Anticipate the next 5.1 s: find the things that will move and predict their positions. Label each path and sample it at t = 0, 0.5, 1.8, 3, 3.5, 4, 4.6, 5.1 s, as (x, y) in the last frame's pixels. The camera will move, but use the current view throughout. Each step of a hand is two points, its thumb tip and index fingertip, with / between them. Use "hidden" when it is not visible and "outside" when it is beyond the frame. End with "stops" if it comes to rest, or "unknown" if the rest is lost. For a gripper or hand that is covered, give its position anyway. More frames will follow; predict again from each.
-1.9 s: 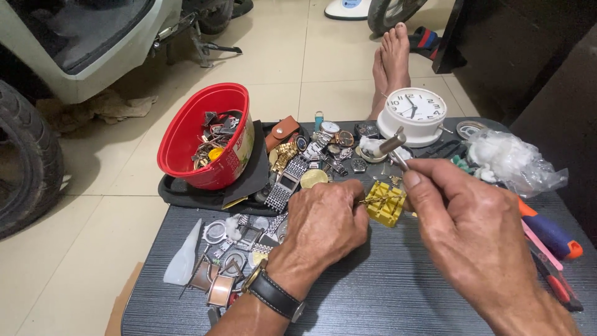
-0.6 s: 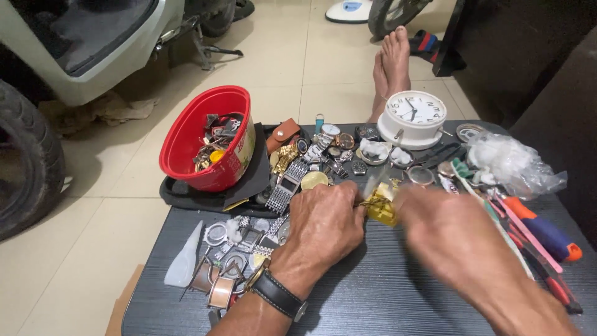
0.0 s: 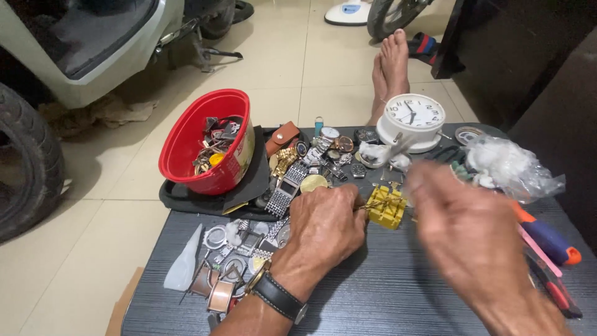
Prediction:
small watchmaker's hammer: (407, 166) (418, 159) (391, 198) (401, 207) (394, 200) (401, 211) (394, 204) (394, 203)
gold metal-band watch: (370, 205) (368, 203) (367, 196) (363, 194) hidden hidden (366, 221) (365, 219)
metal pin punch: hidden hidden (354, 169) (353, 173) (400, 197) (455, 227) stops
left hand: (357, 213)/(352, 212) (356, 212)/(353, 209) (365, 201)/(371, 212) (356, 202)/(361, 201) (359, 224)/(364, 226) (364, 228)/(359, 235) (364, 233)/(352, 244) (361, 232)/(355, 241)
right hand: (417, 191)/(410, 166) (423, 177)/(425, 156) (384, 207)/(375, 216) (381, 216)/(379, 218) (376, 209)/(370, 195) (369, 207)/(374, 206) (375, 204)/(369, 210) (375, 207)/(370, 204)

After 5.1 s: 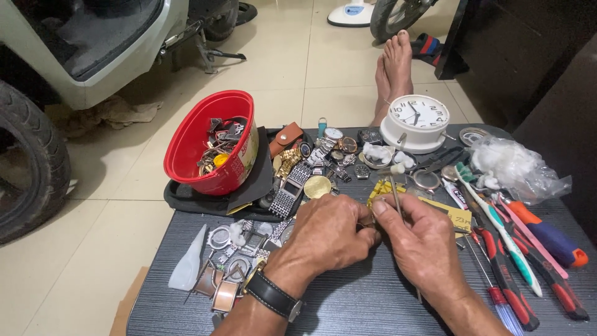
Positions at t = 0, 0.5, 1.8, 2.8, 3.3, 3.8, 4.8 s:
small watchmaker's hammer: (398, 206) (406, 210) (425, 207) (408, 214) (412, 215) (437, 211) (432, 204)
yellow watch band holder block: (382, 192) (382, 192) (388, 203) (384, 202) (380, 200) (397, 194) (392, 205)
gold metal-band watch: (369, 222) (370, 219) (360, 210) (365, 205) (367, 215) (373, 208) (374, 225)
left hand: (365, 235)/(359, 244) (369, 236)/(366, 240) (355, 218)/(362, 210) (358, 212)/(360, 208) (368, 217)/(367, 222) (374, 213)/(372, 201) (402, 227)/(369, 224)
right hand: (379, 210)/(374, 207) (380, 208)/(376, 207) (387, 229)/(407, 192) (390, 224)/(383, 197) (391, 220)/(380, 222) (397, 208)/(416, 188) (413, 204)/(409, 201)

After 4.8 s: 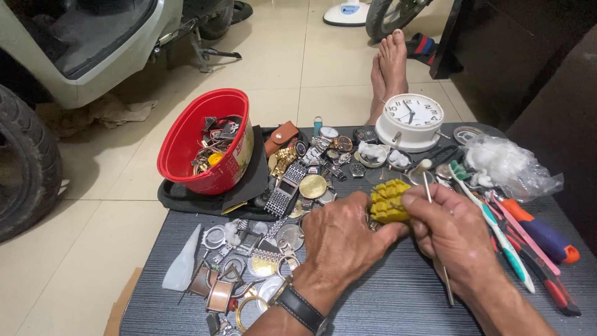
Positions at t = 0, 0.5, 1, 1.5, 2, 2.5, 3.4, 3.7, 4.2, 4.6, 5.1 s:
small watchmaker's hammer: (430, 201) (437, 210) (426, 214) (429, 202) (447, 231) (447, 250) (422, 214) (428, 207) (415, 223) (431, 211) (418, 208)
yellow watch band holder block: (390, 202) (385, 196) (396, 197) (403, 191) (420, 192) (405, 205) (380, 213) (388, 213) (384, 215) stops
gold metal-band watch: (372, 222) hidden hidden hidden (380, 218) (376, 217) (367, 216) (371, 197) (375, 201) (372, 193) (377, 204)
left hand: (400, 223)/(367, 221) (391, 207)/(373, 224) (375, 191)/(367, 217) (363, 195)/(363, 206) (382, 229)/(373, 228) (368, 189)/(367, 188) (378, 229)/(371, 202) (361, 211)/(365, 169) (367, 165)/(362, 154) (376, 205)/(370, 174) (366, 210)/(369, 196)
right hand: (410, 200)/(407, 198) (402, 208)/(410, 176) (387, 215)/(400, 198) (410, 198)/(406, 210) (435, 190)/(418, 201) (428, 198)/(403, 216) (394, 218)/(391, 214) (406, 204)/(399, 211) (391, 229)/(385, 224) (396, 210)/(396, 202) (396, 216)/(395, 195)

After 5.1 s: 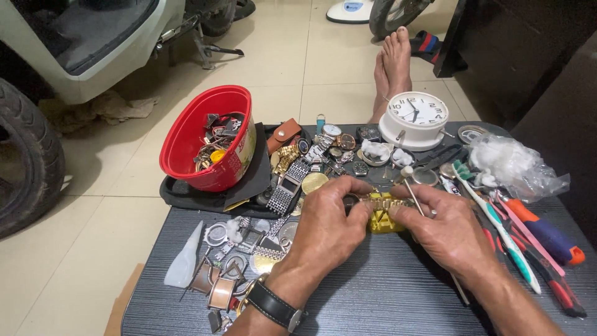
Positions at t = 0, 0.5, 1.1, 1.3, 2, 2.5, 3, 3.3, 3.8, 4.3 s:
left hand: (366, 208)/(369, 194) (364, 193)/(370, 186) (362, 187)/(375, 187) (360, 190)/(372, 189) (356, 190)/(370, 189) (356, 189)/(372, 185) (365, 196)/(366, 201) (369, 213)/(368, 220) (371, 222)/(372, 224) (375, 222)/(371, 221)
right hand: (397, 214)/(396, 193) (398, 209)/(401, 202) (403, 211)/(405, 205) (400, 215)/(405, 214) (398, 217)/(403, 219) (398, 217)/(402, 217) (408, 212)/(405, 204) (406, 212)/(404, 202) (404, 206)/(400, 195) (397, 206)/(398, 192)

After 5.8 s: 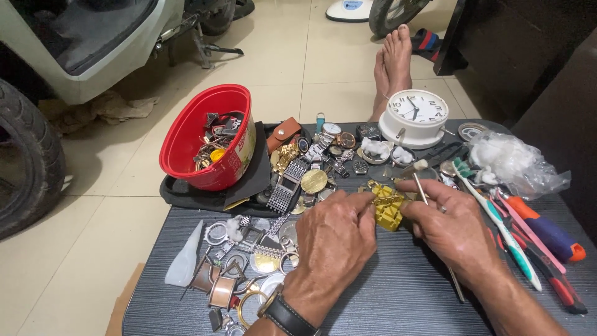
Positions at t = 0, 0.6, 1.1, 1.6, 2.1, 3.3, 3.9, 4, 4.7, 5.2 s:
small watchmaker's hammer: (425, 200) (426, 196) (426, 194) (424, 196) (425, 192) (421, 187) (420, 187) (420, 186) (439, 181) (466, 194)
yellow watch band holder block: (389, 208) (392, 207) (393, 205) (391, 205) (392, 202) (394, 200) (395, 203) (395, 202) (391, 192) (399, 195)
gold metal-band watch: (379, 200) (376, 203) (378, 201) (378, 198) (379, 197) (373, 196) (378, 198) (378, 197) (354, 201) (354, 201)
left hand: (368, 207)/(373, 202) (364, 216)/(366, 206) (371, 213)/(370, 204) (363, 208)/(366, 195) (369, 210)/(372, 197) (363, 205)/(364, 187) (366, 207)/(369, 195) (367, 207)/(368, 194) (428, 233)/(434, 226) (390, 204)/(392, 188)
right hand: (406, 212)/(398, 188) (411, 205)/(402, 193) (409, 202)/(405, 190) (407, 203)/(404, 190) (409, 200)/(405, 197) (411, 191)/(407, 195) (409, 194)/(406, 198) (409, 192)/(408, 195) (434, 184)/(420, 201) (434, 174)/(439, 184)

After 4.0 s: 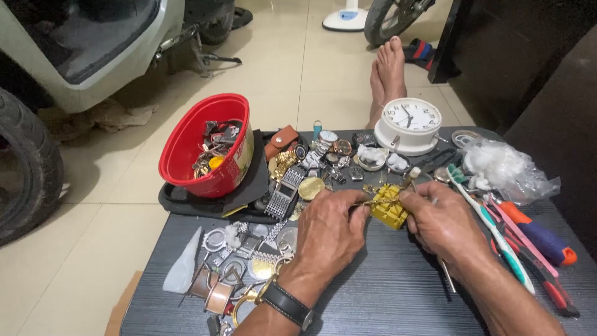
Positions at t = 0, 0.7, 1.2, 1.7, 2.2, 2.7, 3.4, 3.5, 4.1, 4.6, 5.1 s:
small watchmaker's hammer: (415, 191) (433, 186) (459, 198) (431, 198) (432, 199) (431, 200) (431, 197) (431, 196) (430, 196) (405, 178) (395, 178)
gold metal-band watch: (373, 203) (349, 207) (349, 207) (369, 201) (370, 201) (371, 201) (372, 199) (372, 198) (374, 197) stops
metal pin punch: hidden hidden hidden (347, 188) (348, 186) (353, 186) (356, 182) (356, 182) (363, 183) (367, 182) (371, 184)
left hand: (363, 212)/(364, 199) (422, 237)/(428, 231) (385, 209)/(387, 194) (356, 195)/(354, 190) (356, 191)/(354, 189) (360, 193)/(358, 191) (359, 192)/(359, 189) (359, 191)/(359, 189) (363, 190)/(366, 197) (367, 192)/(368, 187) (368, 194)/(371, 190)
right hand: (404, 197)/(403, 200) (428, 189)/(415, 205) (428, 179)/(433, 189) (393, 200)/(405, 197) (394, 201)/(407, 196) (394, 200)/(408, 196) (395, 200)/(408, 195) (396, 200)/(409, 195) (394, 198)/(409, 194) (409, 194)/(406, 185) (407, 194)/(398, 185)

